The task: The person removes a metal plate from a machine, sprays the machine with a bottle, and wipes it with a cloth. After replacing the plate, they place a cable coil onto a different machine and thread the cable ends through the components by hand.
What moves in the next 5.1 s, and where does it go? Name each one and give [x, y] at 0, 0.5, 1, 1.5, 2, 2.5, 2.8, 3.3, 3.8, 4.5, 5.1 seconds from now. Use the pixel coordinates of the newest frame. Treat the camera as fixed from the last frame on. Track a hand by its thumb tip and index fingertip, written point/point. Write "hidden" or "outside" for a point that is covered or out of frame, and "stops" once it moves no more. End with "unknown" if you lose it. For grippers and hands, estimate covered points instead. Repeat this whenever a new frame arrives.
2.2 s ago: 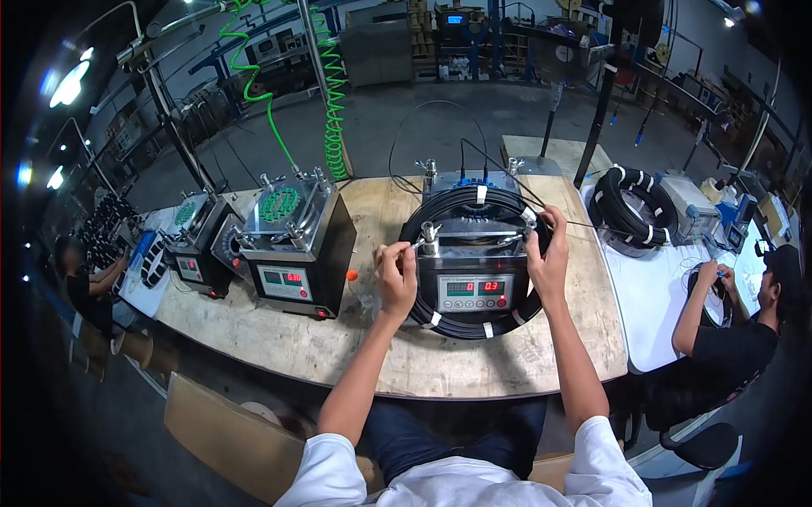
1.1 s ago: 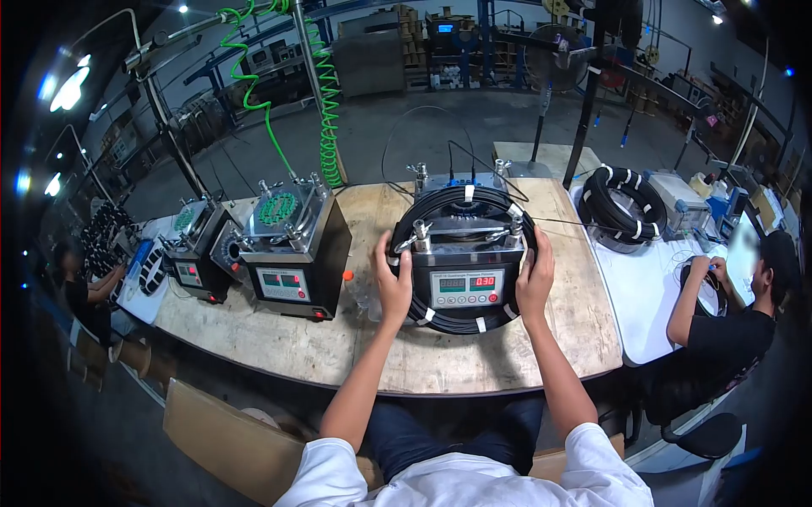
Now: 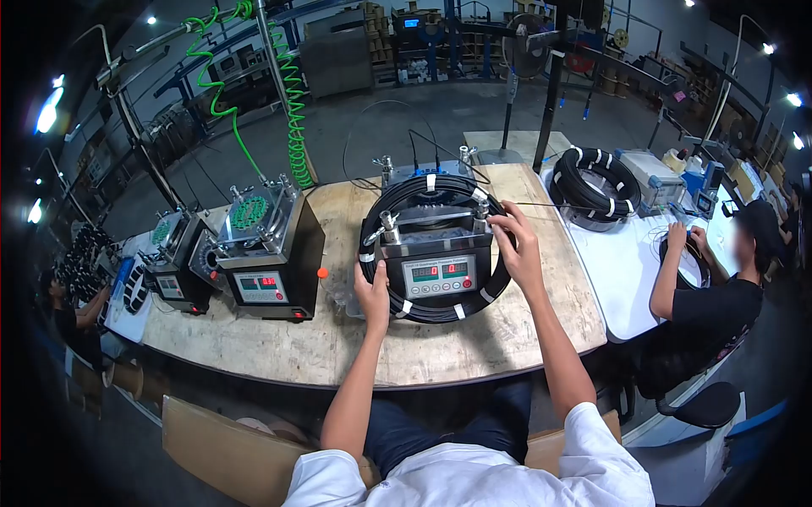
left hand: [381, 261]/[373, 256] [382, 261]/[374, 255] [381, 262]/[374, 256] [380, 262]/[374, 258] [381, 263]/[375, 257] [380, 262]/[375, 259] [379, 261]/[376, 259] [364, 224]/[370, 234] [359, 232]/[361, 228] [360, 223]/[358, 232] [373, 155]/[379, 155]
right hand: [499, 229]/[493, 219] [507, 214]/[508, 208] [500, 218]/[502, 210] [493, 222]/[496, 222] [489, 259]/[524, 226] [460, 285]/[488, 244] [462, 284]/[490, 245] [499, 216]/[499, 204] [500, 232]/[508, 206] [498, 204]/[504, 218] [471, 140]/[470, 153]

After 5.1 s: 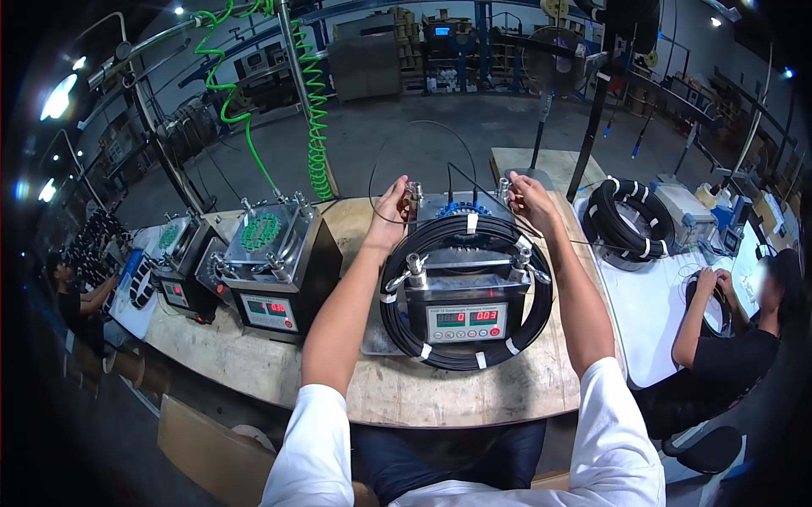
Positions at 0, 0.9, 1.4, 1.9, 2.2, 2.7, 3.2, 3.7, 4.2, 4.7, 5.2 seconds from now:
left hand: [401, 179]/[407, 178] [424, 194]/[413, 189] [425, 197]/[412, 192] [404, 218]/[417, 214] [396, 228]/[409, 228] [378, 252]/[403, 273] [379, 263]/[389, 252] [391, 291]/[399, 300] [410, 320]/[378, 312] [407, 319]/[378, 312] [369, 276]/[387, 289]
right hand: [511, 171]/[509, 185] [537, 184]/[514, 191] [528, 189]/[505, 193] [529, 208]/[514, 210] [535, 209]/[523, 212] [554, 240]/[529, 246] [554, 271]/[565, 259] [530, 310]/[531, 302] [530, 309]/[533, 303] [543, 259]/[536, 266] [545, 263]/[536, 272]

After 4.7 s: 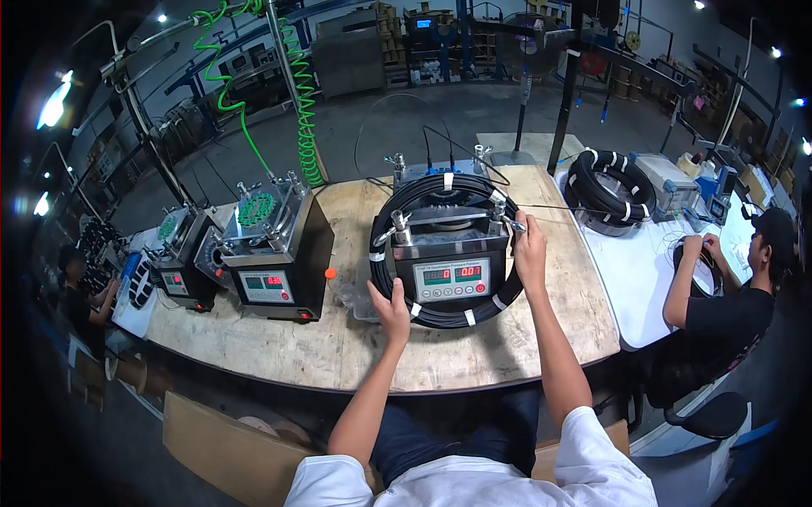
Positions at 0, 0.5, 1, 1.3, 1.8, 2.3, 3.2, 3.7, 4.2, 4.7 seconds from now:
left hand: [396, 279]/[369, 277] [358, 239]/[376, 253] [367, 220]/[383, 250] [363, 225]/[385, 252] [414, 205]/[402, 186] [410, 207]/[400, 186] [383, 250]/[386, 264] [383, 257]/[387, 269] [419, 300]/[377, 296] [416, 300]/[377, 294]
right hand: [519, 213]/[514, 223] [521, 216]/[515, 228] [524, 204]/[508, 209] [489, 193]/[500, 186] [491, 195]/[501, 189] [508, 227]/[523, 205] [518, 240]/[542, 227] [494, 290]/[510, 280] [494, 291]/[510, 279] [527, 232]/[530, 227]

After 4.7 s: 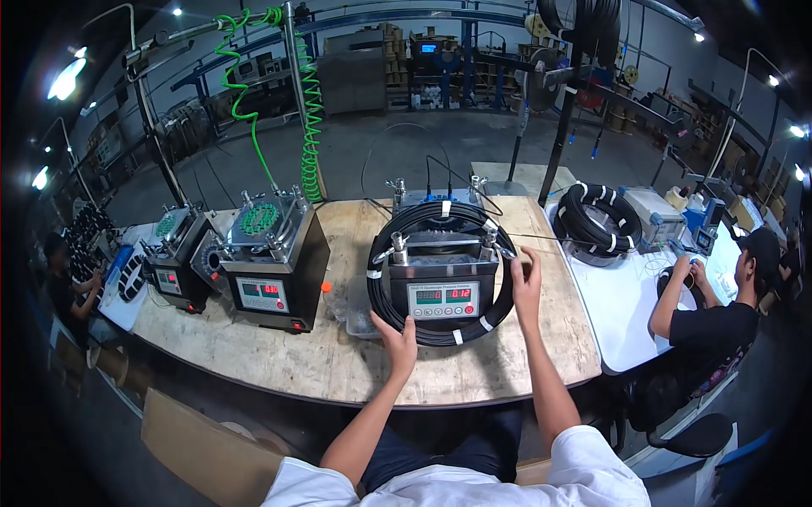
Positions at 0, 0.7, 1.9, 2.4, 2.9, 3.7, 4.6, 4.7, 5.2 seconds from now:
left hand: [408, 318]/[370, 310] [373, 297]/[370, 294] [366, 238]/[379, 262] [410, 230]/[403, 209] [409, 234]/[400, 215] [386, 284]/[366, 261] [404, 310]/[376, 289] [417, 323]/[392, 301] [415, 324]/[405, 313]
right hand: [516, 259]/[518, 254] [520, 238]/[506, 263] [484, 225]/[492, 216] [486, 228]/[494, 216] [498, 259]/[514, 236] [505, 274]/[517, 251] [483, 317]/[491, 291] [482, 317]/[490, 290] [515, 278]/[525, 260]

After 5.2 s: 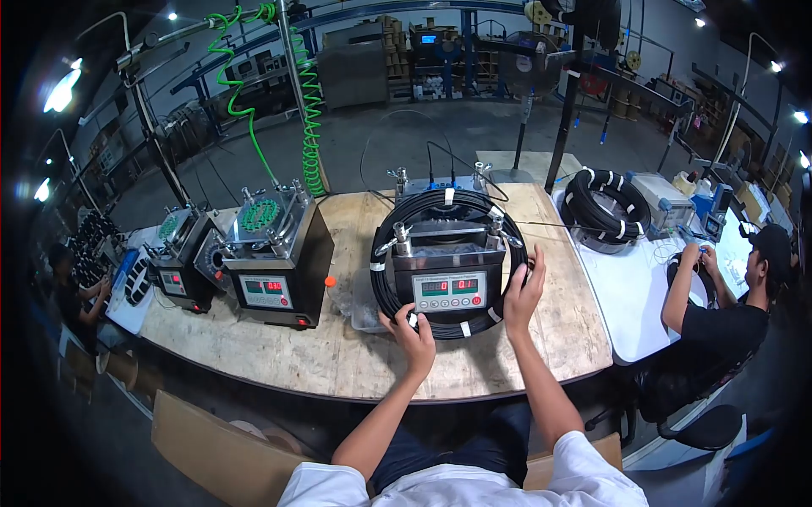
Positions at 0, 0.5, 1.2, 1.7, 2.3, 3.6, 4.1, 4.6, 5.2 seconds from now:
left hand: [421, 317]/[410, 306] [403, 306]/[380, 290] [372, 231]/[384, 252] [369, 233]/[385, 252] [424, 211]/[410, 196] [386, 257]/[377, 237] [391, 276]/[374, 254] [403, 298]/[366, 279] [407, 303]/[368, 284]
right hand: [523, 267]/[533, 248] [522, 234]/[513, 236] [526, 227]/[509, 239] [491, 205]/[490, 200] [497, 210]/[496, 204] [512, 259]/[527, 240] [503, 292]/[532, 270] [495, 299]/[529, 280] [527, 231]/[516, 251]

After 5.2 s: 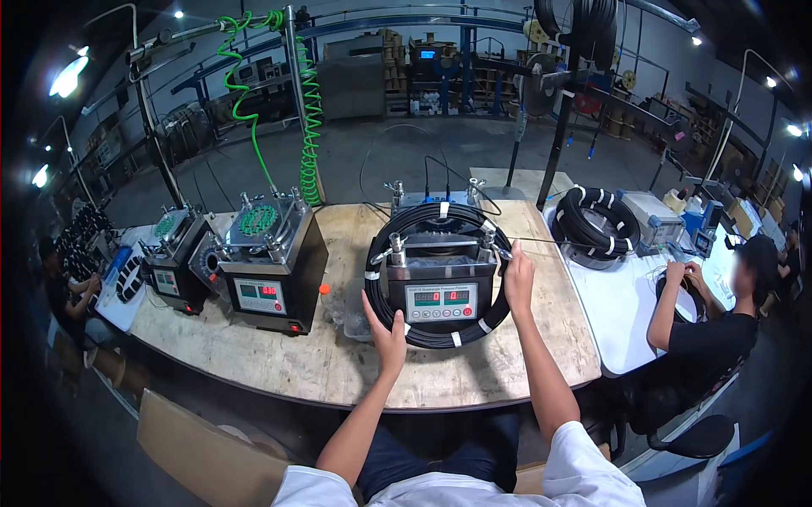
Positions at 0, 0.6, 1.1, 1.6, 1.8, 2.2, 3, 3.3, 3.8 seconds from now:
left hand: [400, 312]/[363, 292] [359, 240]/[371, 248] [367, 236]/[379, 261] [369, 236]/[382, 249] [379, 217]/[389, 218] [409, 228]/[398, 210] [404, 236]/[394, 217] [385, 273]/[377, 249] [385, 303]/[395, 289]
right hand: [518, 245]/[507, 264] [519, 247]/[506, 270] [512, 232]/[499, 229] [494, 226]/[492, 218] [497, 228]/[494, 219] [502, 238]/[500, 226] [502, 285]/[519, 267] stops

